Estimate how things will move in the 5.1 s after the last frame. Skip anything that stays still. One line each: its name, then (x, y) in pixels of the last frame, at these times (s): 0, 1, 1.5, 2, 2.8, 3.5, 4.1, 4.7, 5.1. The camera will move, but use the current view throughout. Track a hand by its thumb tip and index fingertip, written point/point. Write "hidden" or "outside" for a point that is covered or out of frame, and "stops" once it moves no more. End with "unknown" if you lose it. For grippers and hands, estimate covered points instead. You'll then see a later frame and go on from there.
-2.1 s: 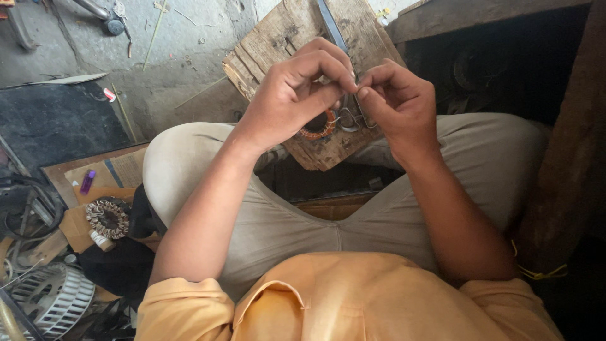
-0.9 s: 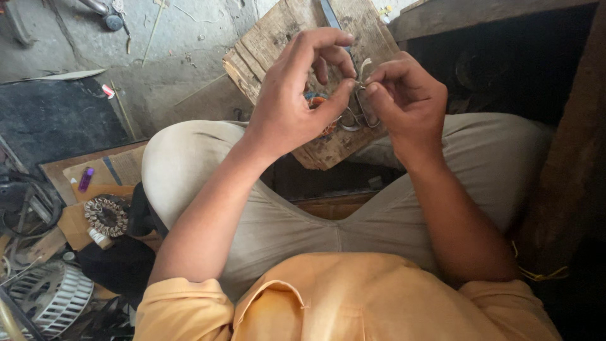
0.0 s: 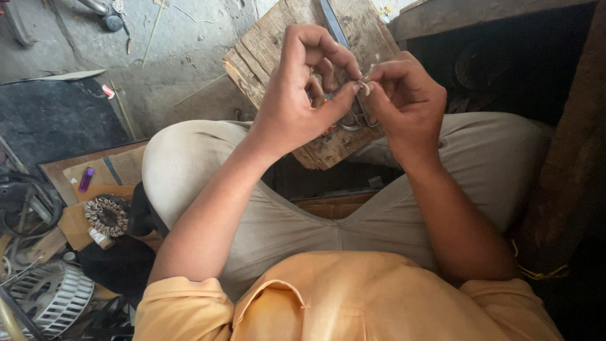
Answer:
short thin wire with pale thread: (363, 84) (356, 81) (356, 88) (355, 87) (353, 86) (353, 83) (348, 91) (348, 89) (355, 82)
left hand: (354, 89)/(327, 57) (340, 78)/(316, 65) (351, 90)/(340, 76) (351, 92)/(353, 78) (325, 53)/(317, 40) (345, 87)/(337, 65) (342, 91)/(318, 67) (325, 70)/(306, 52) (346, 83)/(323, 68)
right hand: (368, 87)/(371, 82) (370, 89)/(377, 84) (355, 95)/(367, 91) (362, 93)/(370, 91) (364, 92)/(368, 85) (358, 93)/(362, 87) (351, 101)/(358, 93) (359, 94)/(363, 89) (366, 89)/(371, 85)

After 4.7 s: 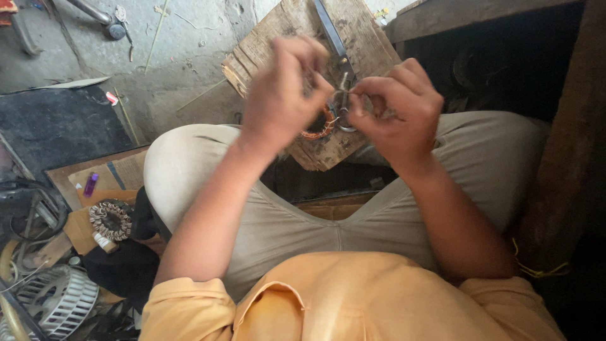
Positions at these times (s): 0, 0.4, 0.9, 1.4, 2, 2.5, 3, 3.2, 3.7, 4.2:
left hand: (322, 72)/(301, 55) (342, 85)/(318, 70) (341, 90)/(314, 71) (337, 93)/(316, 66) (344, 86)/(328, 66) (339, 87)/(331, 71) (338, 92)/(316, 66) (341, 88)/(308, 61) (339, 101)/(325, 72) (340, 96)/(336, 81)

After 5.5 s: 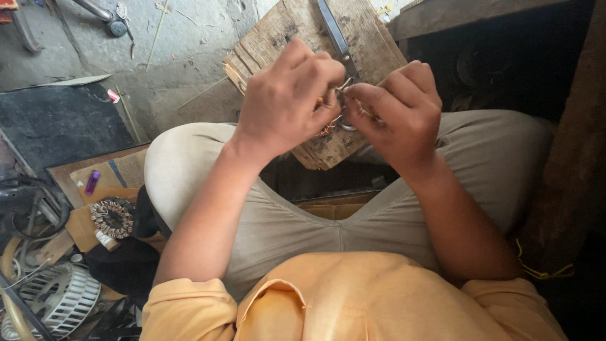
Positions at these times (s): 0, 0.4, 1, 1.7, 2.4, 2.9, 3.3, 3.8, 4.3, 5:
short thin wire with pale thread: (343, 87) (344, 85) (346, 86) (346, 82) (344, 85) (351, 72) (351, 73) (335, 68) (328, 94) (330, 83)
left hand: (332, 84)/(335, 72) (332, 91)/(335, 76) (338, 83)/(314, 61) (349, 76)/(341, 57) (343, 82)/(333, 63) (342, 86)/(343, 75) (350, 79)/(348, 68) (329, 59)/(318, 57) (328, 66)/(326, 57) (326, 89)/(335, 77)
right hand: (350, 97)/(354, 93) (350, 97)/(353, 91) (355, 94)/(359, 85) (357, 89)/(360, 82) (355, 95)/(358, 86) (365, 80)/(366, 71) (358, 82)/(363, 77) (347, 80)/(350, 75) (335, 105)/(339, 98) (349, 87)/(344, 85)

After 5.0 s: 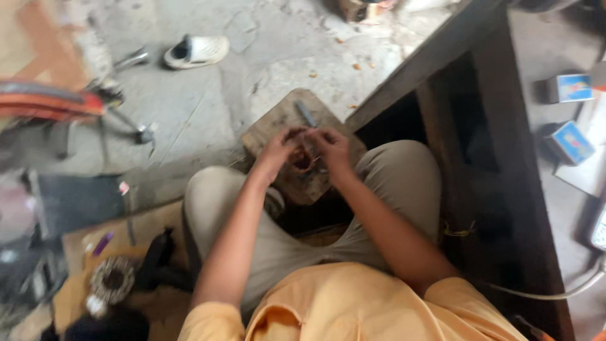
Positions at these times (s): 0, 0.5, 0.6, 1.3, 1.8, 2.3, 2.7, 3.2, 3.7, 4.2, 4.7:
large metal scissors: (313, 128) (313, 128) (313, 128) (317, 137) (339, 136) (332, 139) (325, 144) stops
short thin wire with pale thread: (303, 134) (304, 127) (300, 131) hidden hidden (281, 106) (295, 120) stops
left hand: (301, 136)/(305, 132) (301, 123)/(304, 123) (299, 121)/(299, 122) (282, 118)/(282, 119) (278, 121)/(280, 119) (275, 121)/(276, 113) (287, 126)/(284, 118) (288, 126)/(282, 117) stops
right hand: (313, 133)/(311, 134) (309, 128)/(307, 135) (304, 139)/(302, 141) (330, 163)/(331, 155) (333, 143)/(335, 137) (322, 185)/(343, 137) (318, 185)/(337, 145) (319, 172)/(341, 139) (320, 175)/(341, 143) (319, 177)/(341, 143) (318, 184)/(335, 145)

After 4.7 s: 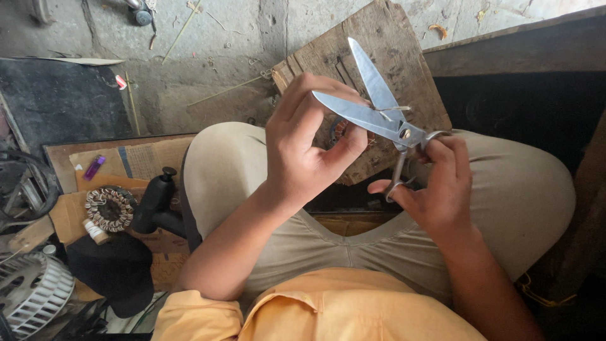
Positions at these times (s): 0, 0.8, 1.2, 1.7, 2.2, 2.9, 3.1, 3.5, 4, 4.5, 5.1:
large metal scissors: (405, 134) (396, 131) (395, 130) (387, 129) (378, 138) (376, 146) (378, 144) (376, 145) stops
short thin wire with pale thread: (381, 111) (377, 105) (374, 101) (366, 94) stops
left hand: (361, 116)/(357, 106) (368, 124)/(363, 109) (367, 120)/(365, 104) (361, 111)/(358, 104) (357, 107)/(359, 97) (361, 106)/(357, 98) (361, 105)/(360, 99) stops
right hand: (370, 187)/(420, 144) (361, 200)/(407, 147) (361, 195)/(406, 149) (376, 186)/(396, 152) (407, 219)/(371, 182) (401, 230)/(364, 180) (399, 226)/(365, 177) (395, 226)/(367, 180) (392, 228)/(364, 180) (393, 226)/(364, 181) (391, 225)/(364, 186)

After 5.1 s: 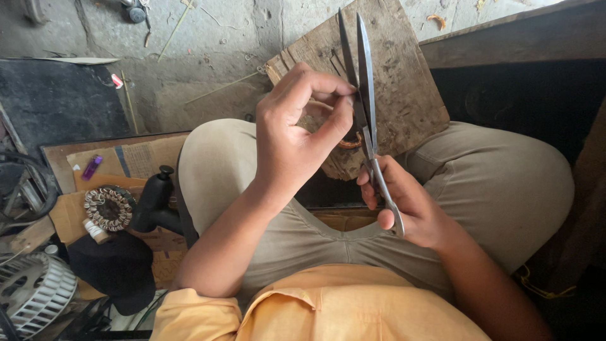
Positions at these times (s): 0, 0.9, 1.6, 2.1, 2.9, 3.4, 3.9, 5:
large metal scissors: (367, 140) (395, 128) (404, 98) (385, 87) (375, 85) stops
short thin wire with pale thread: (357, 91) (347, 86) (345, 81) (348, 143) (353, 229) (366, 224) (366, 203) (360, 166)
left hand: (348, 98)/(347, 93) (342, 95)/(343, 86) (339, 91)/(338, 82) (360, 90)/(357, 82) (347, 236)/(347, 222) (357, 245)/(352, 231) (360, 205)/(360, 200) (349, 166)/(352, 164)
right hand: (387, 223)/(361, 183) (417, 206)/(383, 167) (379, 142)/(415, 132) (387, 129)/(400, 122) (360, 233)/(364, 229) (375, 215)/(375, 212) (368, 204)/(377, 201) (366, 171)/(377, 163)

